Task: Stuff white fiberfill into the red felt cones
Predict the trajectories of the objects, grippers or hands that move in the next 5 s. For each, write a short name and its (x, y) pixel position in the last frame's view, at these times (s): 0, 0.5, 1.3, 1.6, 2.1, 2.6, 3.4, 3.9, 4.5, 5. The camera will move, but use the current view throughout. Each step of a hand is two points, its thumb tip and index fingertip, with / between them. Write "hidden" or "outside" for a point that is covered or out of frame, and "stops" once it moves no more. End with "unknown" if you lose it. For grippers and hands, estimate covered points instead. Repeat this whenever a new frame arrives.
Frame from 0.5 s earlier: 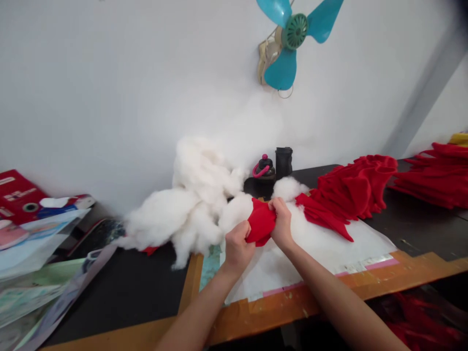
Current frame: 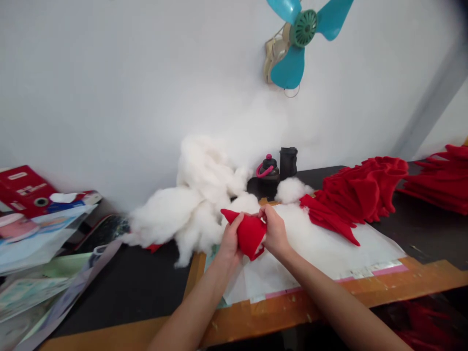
red felt cone: (249, 232) (244, 232) (251, 234) (244, 228) (239, 231) (251, 224) (236, 229) (248, 233) (243, 220) (251, 219)
left hand: (244, 213)/(248, 216) (239, 214)/(242, 216) (252, 222)/(256, 223) (232, 211)/(240, 214) (231, 213)/(238, 216) (248, 217)/(251, 216) (223, 207)/(228, 213) unknown
right hand: (258, 225)/(259, 220) (237, 259)/(232, 233) unknown

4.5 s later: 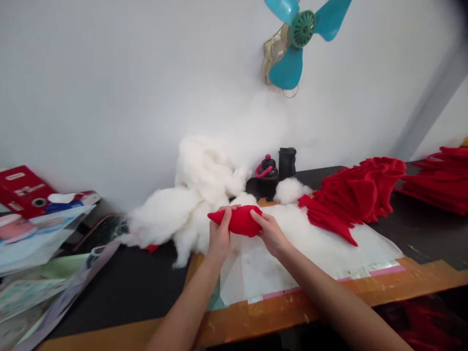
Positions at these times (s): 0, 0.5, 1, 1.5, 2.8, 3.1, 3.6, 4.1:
red felt cone: (241, 220) (250, 219) (239, 216) (264, 223) (264, 219) (252, 218) stops
left hand: (230, 209)/(236, 209) (238, 212)/(246, 211) (233, 209)/(236, 208) (276, 255)/(272, 242) (254, 228)/(245, 215) (246, 225)/(243, 223) (242, 221)/(245, 221) (237, 227)/(237, 226)
right hand: (252, 212)/(245, 217) (256, 211)/(249, 209) (258, 211)/(259, 199) (269, 202)/(265, 209) (271, 199)/(263, 202) (255, 214)/(257, 198) (265, 218)/(255, 209) (266, 226)/(260, 215)

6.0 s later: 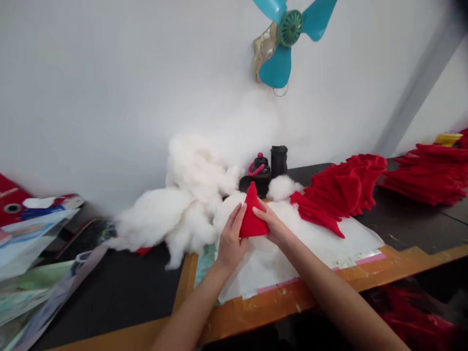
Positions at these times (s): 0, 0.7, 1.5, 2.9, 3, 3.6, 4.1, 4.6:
red felt cone: (306, 206) (306, 206) (306, 206) (306, 206) (306, 206) (305, 202) (311, 175) (300, 189)
left hand: (242, 229)/(243, 206) (244, 226)/(242, 221) (253, 233)/(254, 225) (259, 235)/(264, 230) (258, 235)/(264, 230) (266, 237)/(275, 231) (286, 187)/(291, 185) (306, 183)/(302, 182)
right hand: (253, 207)/(248, 197) (263, 196)/(255, 200) (253, 208)/(248, 207) unknown

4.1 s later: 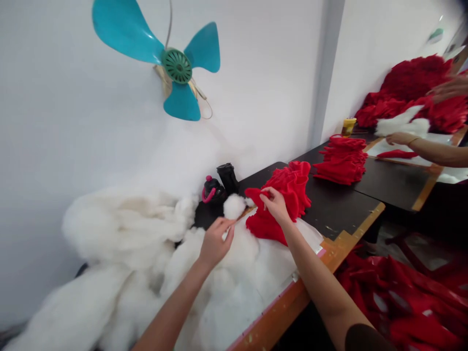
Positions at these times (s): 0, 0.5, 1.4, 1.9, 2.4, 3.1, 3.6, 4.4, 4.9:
red felt cone: (258, 197) (255, 208) (240, 216) (233, 223) (243, 221) (253, 220) (246, 223) (243, 226) (247, 220)
left hand: (232, 228)/(237, 222) (257, 201)/(255, 200) (233, 225)/(233, 220) (223, 230)/(222, 232) (237, 227)/(235, 228) (255, 239)/(253, 239) (244, 237)/(248, 231) (237, 227)/(240, 223) (249, 234)/(253, 230)
right hand: (262, 196)/(260, 194) (263, 200)/(263, 190) (240, 215)/(242, 219) (230, 230)/(237, 235) (243, 224)/(244, 221) (257, 211)/(259, 214) (246, 220)/(251, 221) (239, 225)/(239, 214) (241, 219)/(238, 210)

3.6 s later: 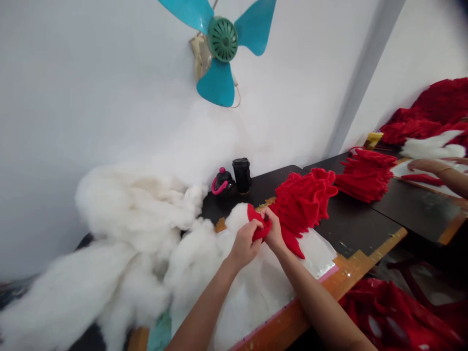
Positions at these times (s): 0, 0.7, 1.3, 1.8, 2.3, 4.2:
red felt cone: (258, 223) (255, 226) (261, 221) (253, 240) (254, 240) (219, 219)
white fiberfill clump: (238, 216) (238, 216) (238, 216) (238, 216) (238, 216) (237, 236)
left hand: (258, 238)/(264, 233) (253, 226)/(256, 223) (264, 236)/(268, 233) (250, 217)/(254, 220) (246, 217)/(250, 221) (216, 210)/(216, 209)
right hand: (261, 220)/(266, 222) (255, 225)/(256, 213) (257, 218)/(255, 208) (249, 225)/(255, 231) (252, 223)/(251, 229) (245, 238)/(235, 211)

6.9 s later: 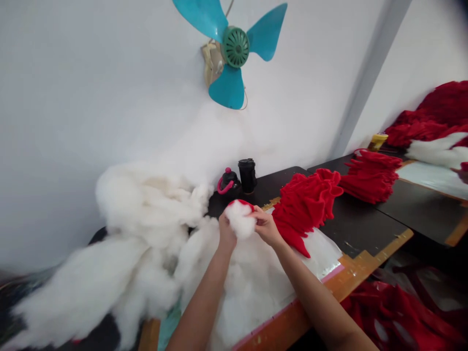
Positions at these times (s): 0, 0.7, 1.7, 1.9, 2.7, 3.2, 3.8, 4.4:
red felt cone: (243, 205) (244, 206) (256, 208) (263, 209) (262, 215) (257, 213) (242, 204) (230, 217)
white fiberfill clump: (241, 219) (244, 217) (262, 225) (271, 224) hidden hidden (251, 214) hidden
right hand: (247, 226)/(247, 220) (252, 221)/(255, 210) (261, 216)/(267, 215) unknown

